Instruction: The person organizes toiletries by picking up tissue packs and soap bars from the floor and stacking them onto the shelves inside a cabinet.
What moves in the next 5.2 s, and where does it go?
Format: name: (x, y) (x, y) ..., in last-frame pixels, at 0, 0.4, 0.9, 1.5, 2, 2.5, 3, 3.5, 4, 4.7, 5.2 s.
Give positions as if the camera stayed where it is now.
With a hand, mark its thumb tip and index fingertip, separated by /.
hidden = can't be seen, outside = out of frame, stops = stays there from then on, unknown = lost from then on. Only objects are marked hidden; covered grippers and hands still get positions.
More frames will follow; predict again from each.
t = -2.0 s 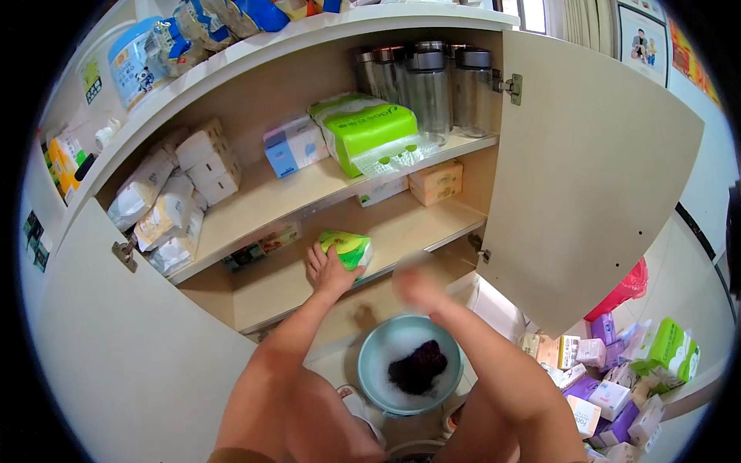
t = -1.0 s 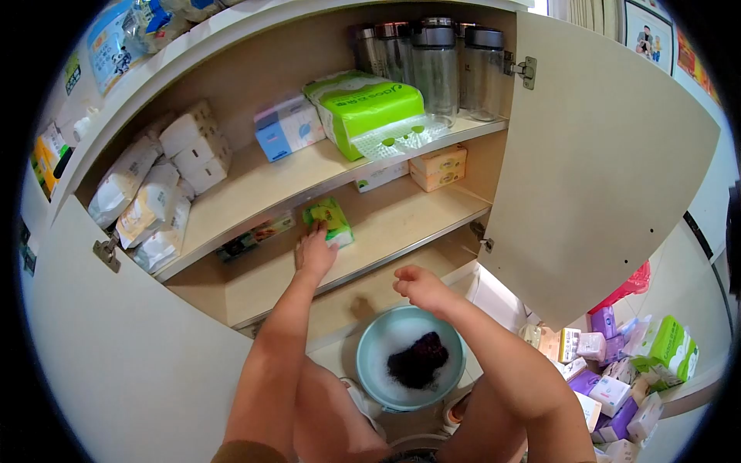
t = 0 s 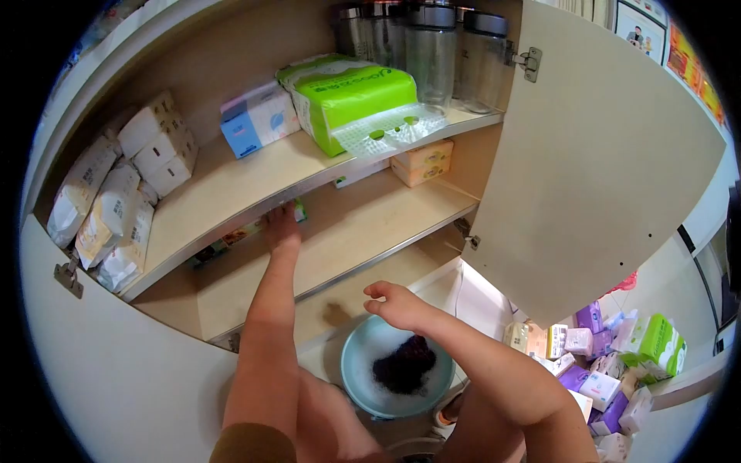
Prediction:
cream tissue pack: hidden hidden outside outside outside outside outside (607, 413) (584, 332) (454, 248) (416, 246)
left hand: (289, 213)/(288, 198) (285, 216)/(280, 199) (396, 219)/(407, 191) (586, 335)/(603, 310) (597, 406)/(609, 388) (591, 415)/(598, 402) (590, 418)/(594, 406) (609, 400)/(598, 364) (595, 285)/(589, 286) (445, 234)/(447, 237) (406, 239)/(405, 234)

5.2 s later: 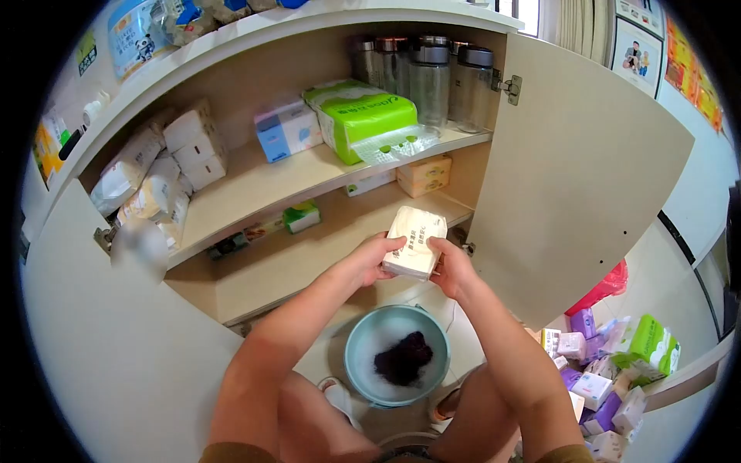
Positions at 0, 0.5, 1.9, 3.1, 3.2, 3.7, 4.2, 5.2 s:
cream tissue pack: (415, 242) (409, 243) (175, 116) (172, 110) stops
cream tissue pack: (607, 446) (607, 446) (607, 446) (607, 446) (607, 446) (607, 446) (606, 450) (616, 428)
left hand: (406, 235)/(406, 233) (399, 237)/(398, 232) (182, 150)/(179, 144) (289, 133)/(289, 120) (381, 146)/(385, 130) (585, 367)/(589, 354) (601, 402)/(605, 390) (599, 389)/(599, 382)
right hand: (432, 237)/(425, 239) (429, 239)/(418, 240) (188, 100)/(192, 97) (345, 190)/(349, 173) (415, 218)/(416, 201) (569, 384)/(577, 372) (606, 451)/(615, 454) (611, 434)/(610, 432)

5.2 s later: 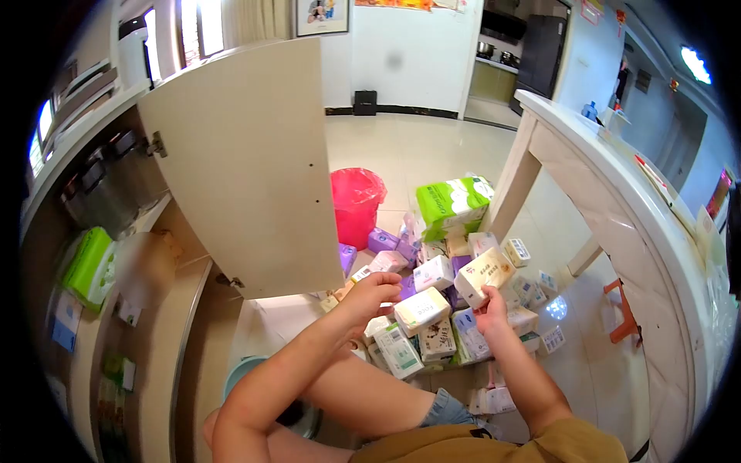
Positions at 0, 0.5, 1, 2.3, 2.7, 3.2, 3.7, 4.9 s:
cream tissue pack: (484, 275) (289, 256) (88, 309) hidden hidden hidden hidden hidden
left hand: (400, 286)/(401, 278) (279, 261)/(259, 249) (91, 310)/(81, 294) unknown
right hand: (483, 284)/(482, 282) (319, 281)/(316, 251) (129, 338)/(116, 277) (64, 372)/(54, 352) unknown

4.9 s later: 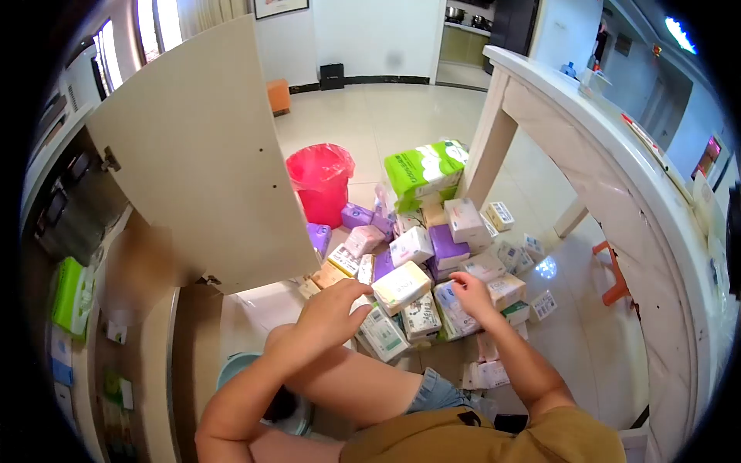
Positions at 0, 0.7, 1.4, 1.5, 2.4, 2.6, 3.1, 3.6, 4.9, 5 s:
blue and white patterned tissue pack: (455, 309) (455, 309) (451, 301) (448, 302) (236, 280) (179, 286) (94, 342) (74, 387) (69, 369) (67, 372)
left hand: (365, 305)/(366, 289) (408, 295)/(413, 284) (390, 288)/(394, 278) (386, 287)/(390, 277) (248, 258)/(202, 253) (185, 262)/(144, 258) (70, 319)/(75, 298) unknown
right hand: (459, 280)/(456, 273) (505, 278)/(512, 269) (447, 307)/(466, 269) (444, 307)/(461, 268) (240, 291)/(258, 218) (188, 297)/(195, 226) (103, 327)/(107, 303) (72, 374)/(77, 366) (85, 385)/(71, 358) (80, 371)/(68, 339)

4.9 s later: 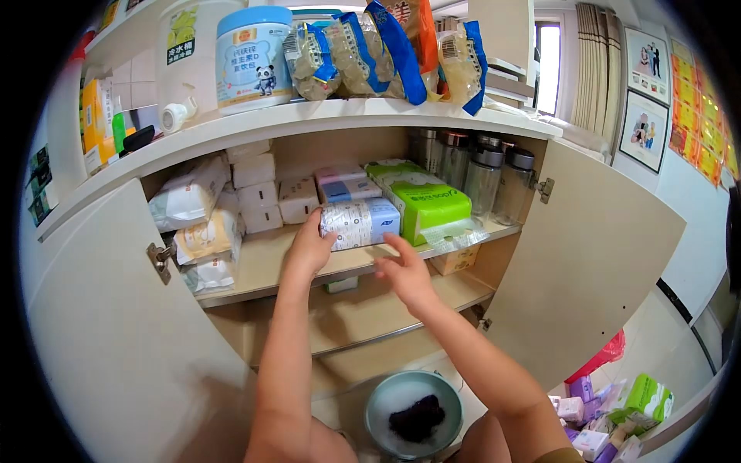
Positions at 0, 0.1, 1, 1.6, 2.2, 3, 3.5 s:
blue and white patterned tissue pack: (360, 223) (360, 224) (384, 229) (384, 230) (369, 234) (338, 177) (337, 157)
left hand: (334, 231)/(323, 208) (333, 230)/(323, 207) (358, 230)/(354, 216) (354, 225)/(343, 205) (364, 213)/(363, 214) (330, 162)/(313, 170) (327, 147)/(304, 157)
right hand: (379, 259)/(387, 231) (387, 249)/(400, 222) (386, 284)/(393, 243) (402, 273)/(412, 239) (387, 264)/(406, 233) (399, 267)/(400, 250) (411, 297)/(405, 288)

